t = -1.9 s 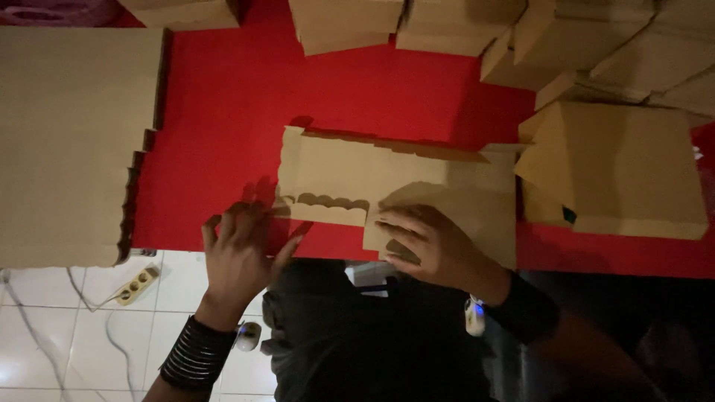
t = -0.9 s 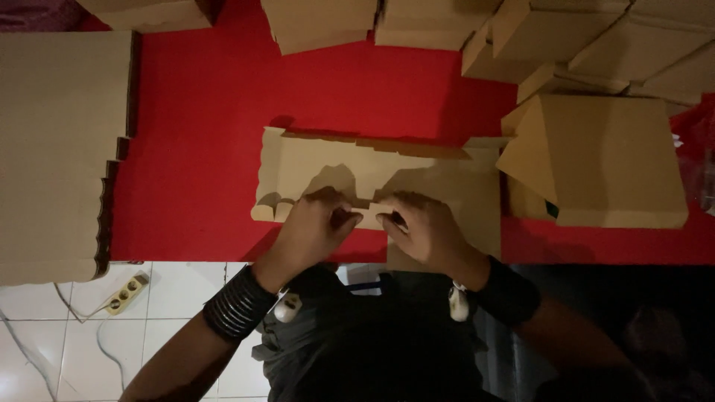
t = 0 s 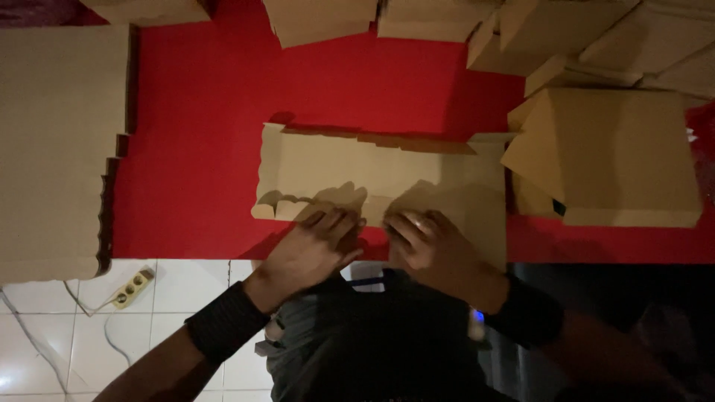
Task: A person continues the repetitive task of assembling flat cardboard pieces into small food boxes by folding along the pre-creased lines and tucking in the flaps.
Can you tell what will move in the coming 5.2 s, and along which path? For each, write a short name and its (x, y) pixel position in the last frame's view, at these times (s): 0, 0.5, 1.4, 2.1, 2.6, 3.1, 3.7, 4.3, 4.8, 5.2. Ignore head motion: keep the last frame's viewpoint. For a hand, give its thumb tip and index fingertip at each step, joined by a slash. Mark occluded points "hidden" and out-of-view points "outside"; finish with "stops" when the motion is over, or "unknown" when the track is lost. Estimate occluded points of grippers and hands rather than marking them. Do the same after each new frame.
scalloped brown cardboard box blank: (380, 186) (368, 179) (315, 174) (301, 168) (289, 172) (292, 173) (309, 177) (306, 178) (306, 150) (308, 134)
left hand: (367, 249)/(352, 229) (354, 240)/(348, 212) (334, 256)/(336, 216) (337, 208)/(311, 205) (341, 198)/(328, 178) (378, 266)/(370, 211) (377, 263)/(370, 210) (346, 258)/(336, 217) (325, 235)/(318, 196) (313, 218)/(307, 176)
right hand: (385, 244)/(379, 227) (432, 279)/(432, 230) (391, 253)/(379, 226) (376, 227)/(379, 201) (385, 193)/(393, 169) (381, 217)/(381, 200) (382, 257)/(388, 213) (416, 246)/(424, 208) (432, 233)/(436, 209) (399, 230)/(420, 194)

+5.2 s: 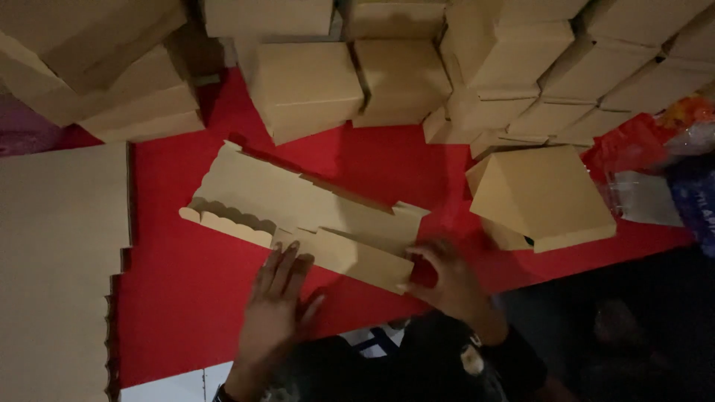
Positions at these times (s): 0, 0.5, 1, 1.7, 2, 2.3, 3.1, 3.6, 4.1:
scalloped brown cardboard box blank: (304, 219) (295, 200) (278, 178) (279, 176) (279, 177) (277, 177) (267, 186) (278, 214) (284, 187)
left hand: (323, 295)/(311, 256) (326, 278)/(316, 241) (356, 172)/(348, 167) (360, 182)/(351, 171) (353, 178)/(351, 173) (345, 169)/(347, 167) (367, 167)/(350, 179) (379, 228)/(374, 215) (347, 191)/(340, 167)
right hand: (400, 288)/(408, 252) (394, 238)/(391, 223) (366, 165)/(365, 155) (364, 171)/(364, 162) (383, 168)/(384, 155) (379, 165)/(373, 159) (358, 166)/(346, 156) (362, 153)/(364, 140) (376, 130)/(373, 122)

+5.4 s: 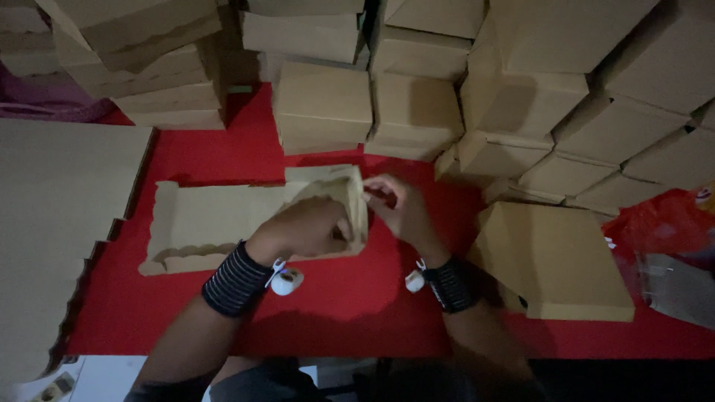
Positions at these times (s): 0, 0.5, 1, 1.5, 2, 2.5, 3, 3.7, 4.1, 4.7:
scalloped brown cardboard box blank: (263, 221) (266, 228) (290, 229) (387, 212) (411, 211) (396, 227) (389, 218) stops
left hand: (352, 249)/(351, 242) (359, 205)/(360, 203) (381, 212)/(378, 209) (406, 123)/(402, 122) (391, 137)/(391, 133) (399, 146)/(403, 133) (413, 151)/(409, 138) (413, 157)/(410, 142) (415, 157)/(414, 143) (401, 154)/(402, 145)
right hand: (361, 200)/(364, 183) (357, 204)/(364, 180) (382, 205)/(390, 165) (388, 165)/(463, 87) (448, 154)/(453, 134) (463, 142)/(456, 163) (428, 147)/(433, 156) (429, 146)/(439, 155) (433, 144)/(441, 153) (431, 146)/(436, 157)

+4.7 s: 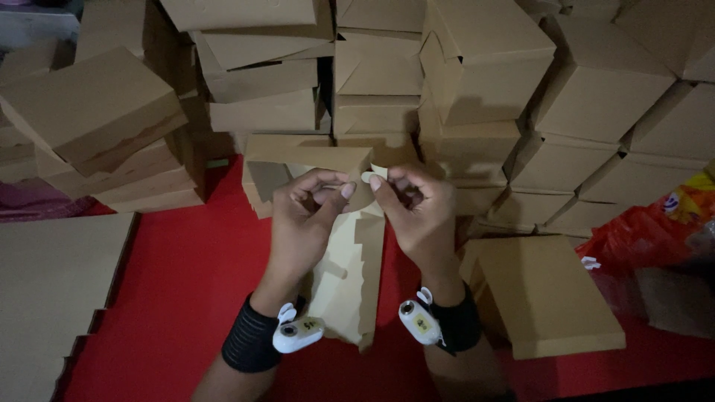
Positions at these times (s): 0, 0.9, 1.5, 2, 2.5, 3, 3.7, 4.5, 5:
scalloped brown cardboard box blank: (346, 242) (338, 245) (337, 237) (338, 236) (367, 244) (376, 236) (266, 205) (320, 165) (316, 172)
left hand: (351, 189)/(351, 181) (351, 182)/(352, 172) (334, 172)/(339, 160) (374, 198)/(372, 157) (342, 191)/(332, 180) (336, 241)/(345, 234) (189, 216)/(161, 214) (294, 212)/(290, 212) (302, 254)/(300, 251)
right hand: (370, 179)/(378, 188) (362, 175)/(363, 180) (345, 193)/(345, 168) (367, 171)/(387, 162) (391, 162)/(393, 158) (391, 164)/(389, 150) (423, 202)/(417, 178) (350, 196)/(344, 178) (328, 238)/(328, 223)

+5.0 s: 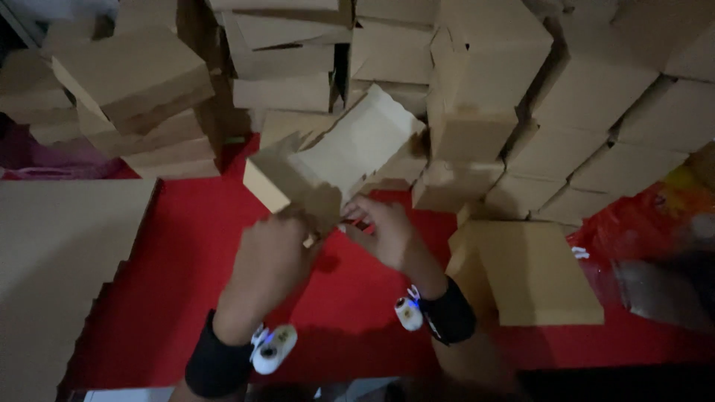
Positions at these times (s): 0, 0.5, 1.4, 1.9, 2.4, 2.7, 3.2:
scalloped brown cardboard box blank: (333, 162) (337, 216) (343, 206) (343, 203) (342, 193) stops
left hand: (315, 241)/(313, 239) (339, 297)/(334, 293) (337, 291)/(322, 305) (340, 277)/(335, 272) (335, 275)/(340, 270) (339, 273)/(340, 268) (343, 278)/(341, 271)
right hand: (341, 228)/(340, 214) (354, 267)/(366, 278) (347, 277)/(366, 268) (359, 281)/(357, 280) (348, 272)/(349, 280) (352, 271)/(351, 284) (356, 273)/(353, 282)

